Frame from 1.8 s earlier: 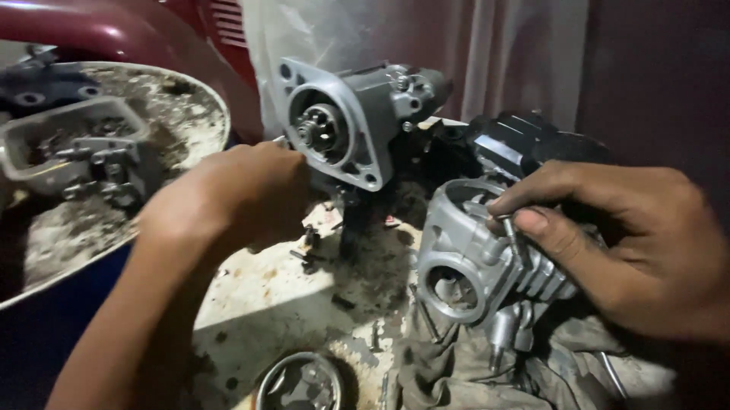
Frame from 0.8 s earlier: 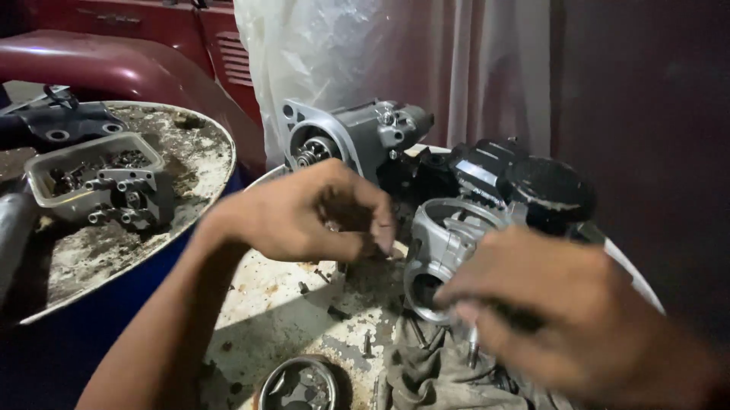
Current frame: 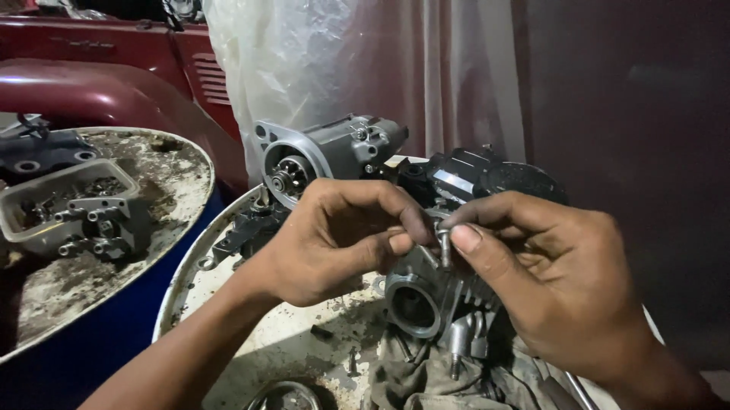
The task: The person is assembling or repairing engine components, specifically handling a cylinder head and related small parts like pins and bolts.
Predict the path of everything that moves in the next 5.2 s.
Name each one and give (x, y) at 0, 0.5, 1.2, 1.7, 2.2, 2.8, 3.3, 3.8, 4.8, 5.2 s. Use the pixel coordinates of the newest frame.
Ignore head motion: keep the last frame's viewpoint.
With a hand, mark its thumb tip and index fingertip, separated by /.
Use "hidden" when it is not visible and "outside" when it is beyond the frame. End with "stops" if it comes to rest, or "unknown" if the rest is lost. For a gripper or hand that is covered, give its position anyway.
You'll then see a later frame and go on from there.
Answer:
silver flange bolt: (445, 247) (444, 248) hidden hidden hidden hidden hidden hidden hidden (460, 216)
small steel bolt: (429, 255) (423, 253) (404, 206) hidden hidden hidden (490, 206) (482, 211) hidden hidden
left hand: (412, 244)/(423, 242) (411, 238)/(424, 234) (382, 204)/(396, 197) (484, 247)/(493, 249) (467, 226)/(469, 234) (461, 201)/(463, 196) (468, 202)/(471, 198) (463, 208)/(466, 202) (440, 230)/(451, 231) (449, 235)/(449, 220)
right hand: (458, 234)/(444, 227) (459, 233)/(445, 236) (436, 268)/(434, 268) (523, 182)/(511, 192) (478, 212)/(471, 213) (449, 240)/(435, 203) (515, 178)/(512, 259) (503, 193)/(494, 243) (467, 222)/(452, 201) (463, 227)/(454, 190)

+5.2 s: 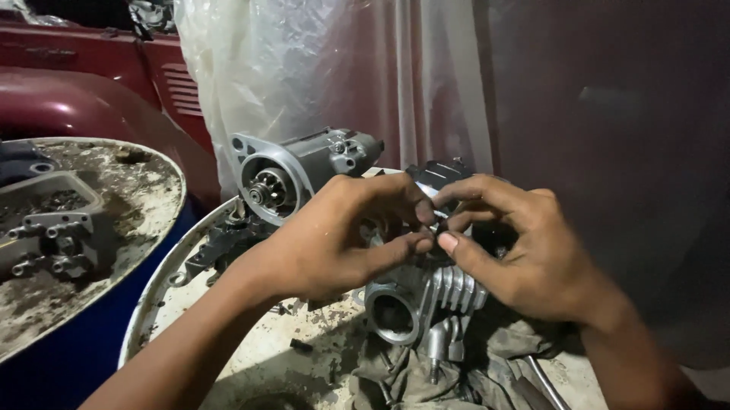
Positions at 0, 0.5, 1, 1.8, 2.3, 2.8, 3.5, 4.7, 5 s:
silver flange bolt: (437, 228) (432, 232) (427, 237) hidden hidden hidden hidden hidden (426, 243)
left hand: (428, 246)/(428, 233) (426, 258)/(423, 218) (424, 257)/(424, 224) (421, 260)/(430, 219) (416, 254)/(427, 218) (428, 264)/(429, 220) (430, 257)/(430, 212) (424, 248)/(433, 214) (434, 264)/(434, 224)
right hand: (440, 238)/(431, 203) (433, 241)/(419, 235) (438, 238)/(430, 226) (419, 245)/(424, 237) (426, 244)/(433, 238) (423, 241)/(417, 229) (421, 244)/(424, 240) (425, 240)/(419, 237) (431, 238)/(416, 232)

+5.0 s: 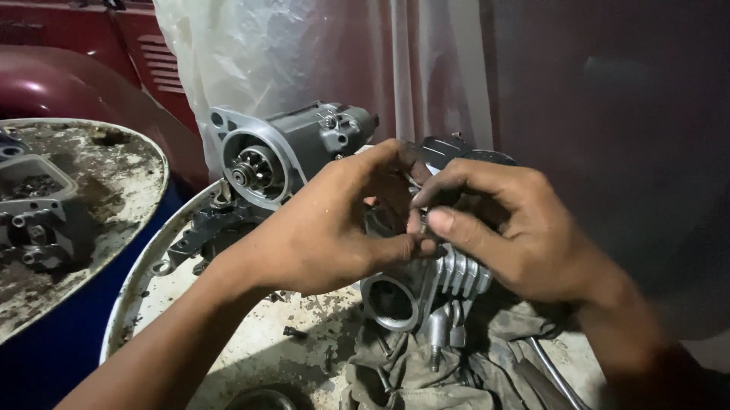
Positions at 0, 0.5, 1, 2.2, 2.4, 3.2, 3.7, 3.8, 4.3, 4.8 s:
left hand: (433, 248)/(433, 204) (430, 244)/(429, 191) (432, 249)/(431, 192) (417, 243)/(434, 203) (430, 252)/(432, 197) (424, 243)/(428, 187) (425, 241)/(437, 197) (417, 241)/(439, 201) (418, 245)/(440, 205) (424, 242)/(431, 213)
right hand: (429, 220)/(413, 213) (431, 221)/(412, 212) (429, 227)/(413, 222) (417, 235)/(414, 224) (440, 218)/(420, 217) (425, 229)/(410, 223) (423, 227)/(416, 222) (419, 228)/(419, 225) (420, 229)/(414, 219) (429, 228)/(411, 205)

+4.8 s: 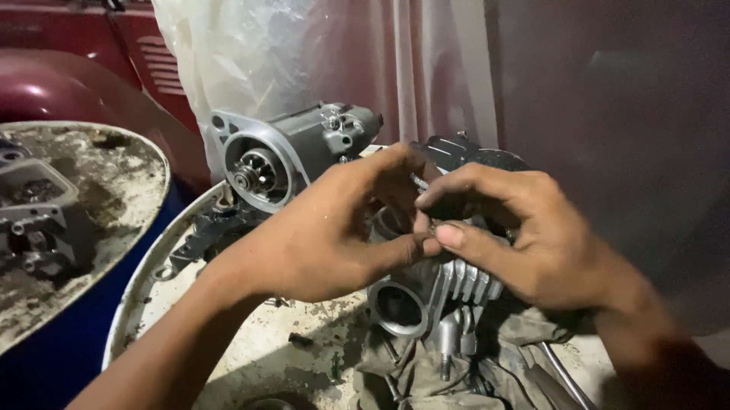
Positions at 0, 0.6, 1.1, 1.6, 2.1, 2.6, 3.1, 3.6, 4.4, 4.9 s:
silver flange bolt: hidden (427, 239) (431, 243) (430, 248) (430, 246) (431, 247) stops
left hand: (435, 248)/(441, 217) (405, 248)/(432, 209) (414, 265)/(416, 234) (411, 260)/(426, 238) (409, 264)/(424, 240) (406, 264)/(423, 241) (408, 266)/(426, 241) (413, 268)/(431, 238) (420, 274)/(435, 239) (416, 274)/(432, 234)
right hand: (439, 233)/(419, 209) (437, 233)/(417, 222) (438, 234)/(415, 222) (433, 239)/(417, 235) (434, 233)/(421, 237) (431, 236)/(423, 235) (428, 241)/(424, 236) (426, 241)/(430, 241) (430, 242)/(426, 237) (428, 236)/(425, 237)

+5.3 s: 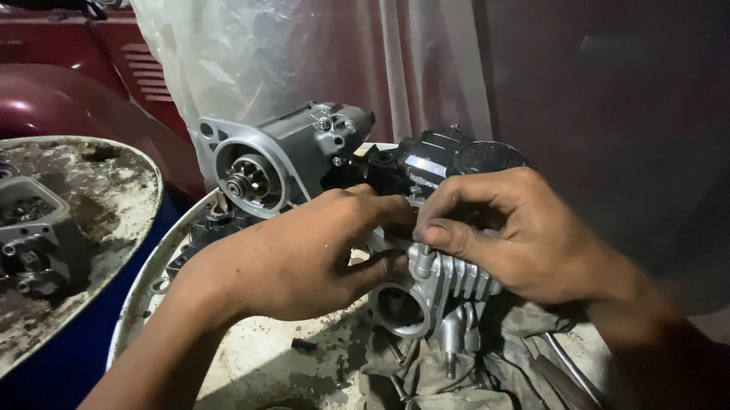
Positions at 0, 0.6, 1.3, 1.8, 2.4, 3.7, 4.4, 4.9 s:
silver flange bolt: (427, 248) (426, 250) (429, 248) hidden hidden (420, 230) (424, 236) (421, 237)
finned aluminium cylinder head: (432, 281) (432, 281) (438, 276) (420, 279) (417, 267) (426, 274) (429, 275) (423, 273)
left hand: (408, 269)/(421, 246) (410, 270)/(423, 242) (440, 269)/(427, 246) (416, 285)/(407, 260) (392, 285)/(362, 260) (419, 243)/(421, 247) (419, 244)/(417, 255) (420, 238)/(410, 243)
right hand: (421, 237)/(416, 240) (418, 240)/(418, 240) (516, 139)/(492, 142) (480, 161)/(467, 163) (477, 170)/(470, 178) (429, 239)/(423, 230) (427, 243)/(432, 237) (430, 240)/(424, 224)

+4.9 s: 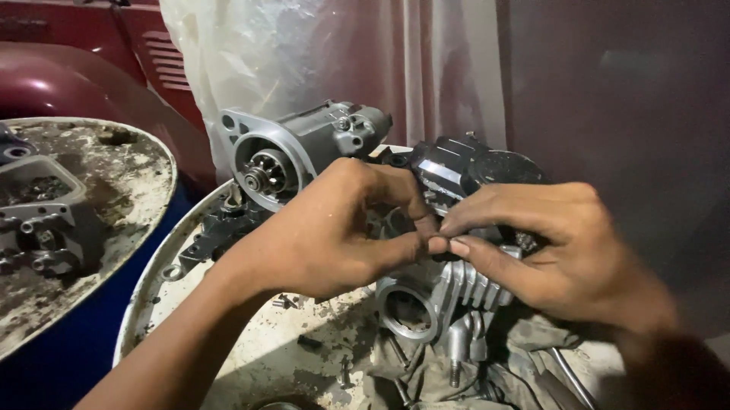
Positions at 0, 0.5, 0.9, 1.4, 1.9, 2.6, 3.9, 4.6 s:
left hand: (442, 246)/(431, 250) (432, 251)/(440, 259) (438, 247)/(430, 257) (435, 246)/(426, 260) (431, 251)/(407, 253) (427, 247)/(405, 251) (409, 234)/(413, 247) (418, 218)/(423, 238)
right hand: (452, 249)/(446, 232) (443, 255)/(453, 250) (447, 256)/(436, 244) (442, 256)/(447, 257) (441, 251)/(427, 247) (438, 251)/(435, 256) (432, 258)/(429, 253) (434, 256)/(452, 252)

